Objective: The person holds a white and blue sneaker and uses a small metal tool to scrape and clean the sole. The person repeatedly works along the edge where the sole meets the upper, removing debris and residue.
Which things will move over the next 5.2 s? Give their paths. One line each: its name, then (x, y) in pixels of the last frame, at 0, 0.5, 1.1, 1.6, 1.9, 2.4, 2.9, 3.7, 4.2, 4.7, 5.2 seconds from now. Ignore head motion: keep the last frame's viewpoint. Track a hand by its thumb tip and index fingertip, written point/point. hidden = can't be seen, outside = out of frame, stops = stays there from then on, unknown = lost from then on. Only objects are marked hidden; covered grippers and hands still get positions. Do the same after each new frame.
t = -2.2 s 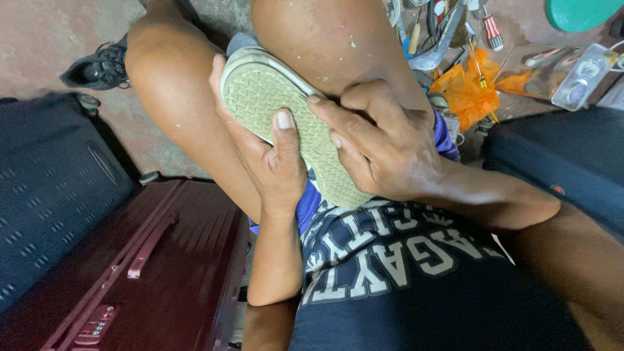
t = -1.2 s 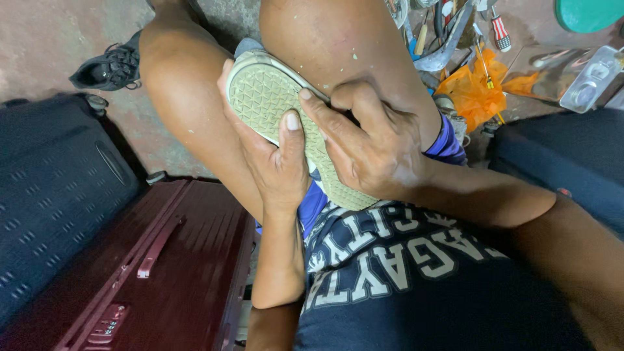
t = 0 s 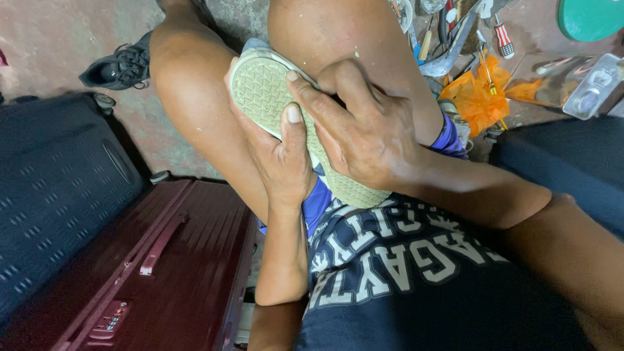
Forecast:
white and blue sneaker: (304, 125) (316, 126) (311, 119) (311, 123) (315, 144) (319, 144) (321, 132) (316, 139) (316, 141) (314, 142) (311, 145)
small metal scraping tool with wooden handle: hidden (356, 102) (357, 108) (357, 113) (358, 116) (355, 127) (348, 109) hidden hidden hidden hidden
left hand: (298, 111)/(241, 75) (303, 116)/(242, 73) (306, 112)/(242, 71) (310, 114)/(251, 70) (299, 132)/(245, 73) (314, 121)/(256, 71) (324, 131)/(266, 69) (306, 124)/(258, 67) (306, 130)/(261, 73) (309, 129)/(262, 70) (312, 131)/(263, 76)
right hand: (318, 113)/(295, 79) (341, 101)/(325, 71) (339, 120)/(320, 85) (332, 110)/(308, 73) (346, 118)/(319, 92) (355, 139)/(332, 101) (346, 114)/(317, 88) (358, 137)/(335, 98) (361, 128)/(340, 102) (363, 131)/(336, 104) (343, 128)/(318, 95)

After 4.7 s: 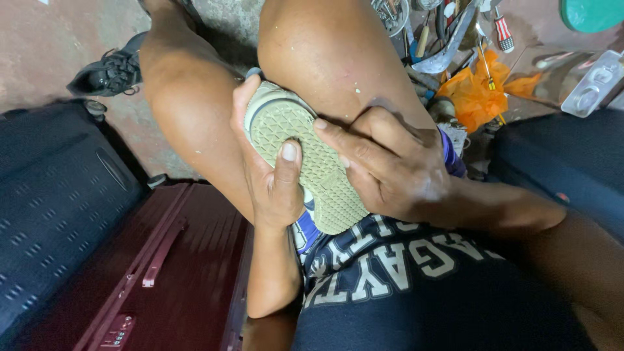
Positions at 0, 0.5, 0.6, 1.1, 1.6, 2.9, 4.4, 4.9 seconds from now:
white and blue sneaker: (306, 159) (303, 162) (303, 163) (309, 163) (303, 161) (301, 162) (302, 173) (307, 173)
small metal scraping tool with wooden handle: hidden hidden hidden hidden (371, 132) (349, 125) (350, 148) hidden
left hand: (300, 147)/(249, 89) (303, 149)/(251, 95) (303, 151)/(250, 95) (313, 152)/(253, 95) (288, 153)/(248, 90) (297, 159)/(255, 88) (293, 159)/(268, 93) (303, 159)/(272, 97)
right hand: (354, 147)/(325, 124) (334, 144)/(306, 116) (328, 139)/(298, 117) (329, 134)/(304, 114) (355, 131)/(338, 105) (327, 128)/(298, 109) (349, 154)/(327, 129) (344, 143)/(320, 122)

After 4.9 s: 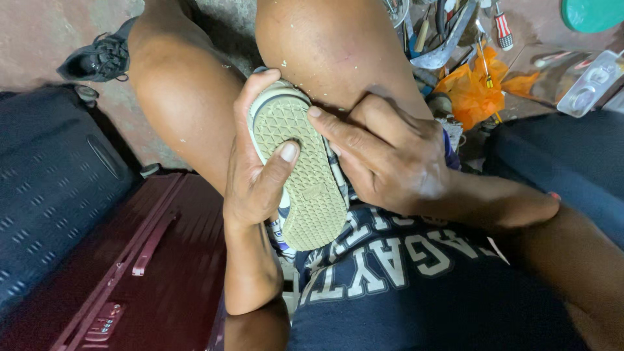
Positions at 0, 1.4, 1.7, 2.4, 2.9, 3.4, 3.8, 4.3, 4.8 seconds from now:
white and blue sneaker: (300, 166) (298, 166) (302, 167) (304, 172) (292, 181) (305, 177) stops
left hand: (297, 150)/(267, 84) (291, 148)/(267, 77) (295, 149)/(270, 80) (305, 155)/(274, 84) (293, 163)/(284, 91) (313, 156)/(301, 97) (313, 156)/(301, 98) (305, 162)/(297, 103) (308, 158)/(298, 101)
right hand: (340, 136)/(316, 112) (340, 137)/(318, 114) (341, 136)/(314, 107) (339, 121)/(294, 114) (341, 138)/(311, 121) (343, 141)/(325, 119) (344, 136)/(323, 118) (355, 142)/(336, 128) (347, 150)/(324, 127)

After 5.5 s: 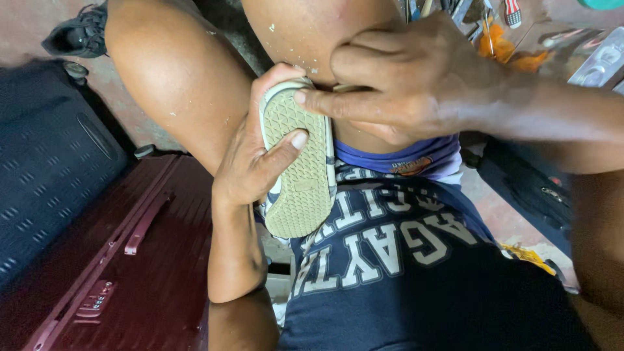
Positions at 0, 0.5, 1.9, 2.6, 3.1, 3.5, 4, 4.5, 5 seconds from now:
white and blue sneaker: (298, 160) (289, 169) (263, 147) (212, 169) (200, 161) (203, 152) (205, 150) (186, 148) (200, 138)
left hand: (303, 140)/(289, 78) (311, 149)/(312, 87) (287, 177)/(231, 158) (254, 153)/(269, 148) (265, 128)/(279, 126) (260, 130)/(279, 121) (273, 124)/(280, 116) (285, 129)/(264, 92) (295, 115)/(284, 89)
right hand: (339, 111)/(305, 102) (344, 137)/(323, 118) (328, 123)/(299, 106) (322, 121)/(291, 103) (329, 125)/(302, 100) (331, 126)/(308, 99) (318, 127)/(302, 98) (341, 127)/(314, 95) (329, 113)/(313, 80)

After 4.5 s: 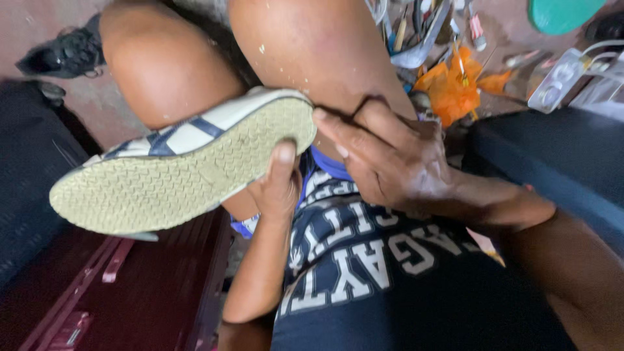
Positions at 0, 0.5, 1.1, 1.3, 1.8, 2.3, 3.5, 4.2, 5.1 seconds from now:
white and blue sneaker: (188, 166) (201, 155) (202, 149) (202, 150) (203, 156) (203, 150) (199, 155) (201, 155) (184, 152)
left hand: (289, 145)/(266, 109) (297, 131)/(285, 105) (281, 133)/(285, 109) (281, 132)/(286, 107) (293, 130)/(281, 101) (289, 126)/(286, 109) (288, 137)/(281, 116) (300, 146)/(282, 117) (293, 148)/(278, 110)
right hand: (348, 145)/(325, 116) (336, 132)/(325, 101) (349, 129)/(330, 105) (347, 130)/(326, 108) (333, 125)/(318, 97) (350, 115)/(323, 95) (330, 126)/(310, 102) (328, 121)/(300, 104) (359, 145)/(332, 123)

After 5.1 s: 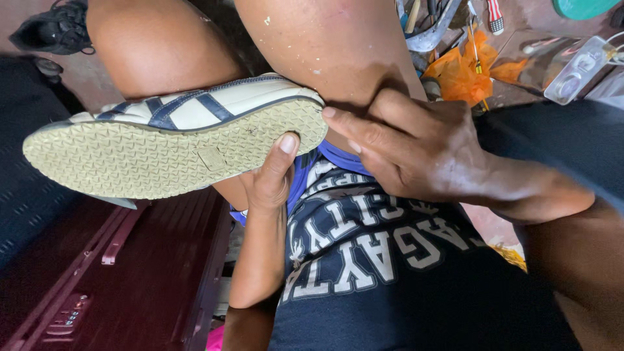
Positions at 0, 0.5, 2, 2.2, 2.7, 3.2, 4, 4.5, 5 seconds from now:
white and blue sneaker: (179, 142) (183, 144) (181, 144) (180, 147) (174, 148) (191, 146) (190, 131) (199, 125) (196, 123)
small metal scraping tool with wooden handle: hidden (353, 124) hidden (336, 143) hidden hidden (318, 159) (351, 149) (337, 150)
left hand: (292, 141)/(277, 101) (299, 142)/(285, 113) (300, 148)/(289, 112) (298, 159)/(294, 128) (302, 159)/(294, 124) (318, 197)/(304, 148) (308, 159)/(297, 125) (300, 159)/(295, 126) (303, 157)/(302, 130)
right hand: (361, 140)/(333, 117) (353, 124)/(324, 103) (326, 133)/(290, 129) (338, 169)/(308, 149) (316, 153)/(276, 153) (336, 171)/(294, 165) (314, 153)/(272, 154) (326, 145)/(289, 144) (328, 144)/(294, 148)

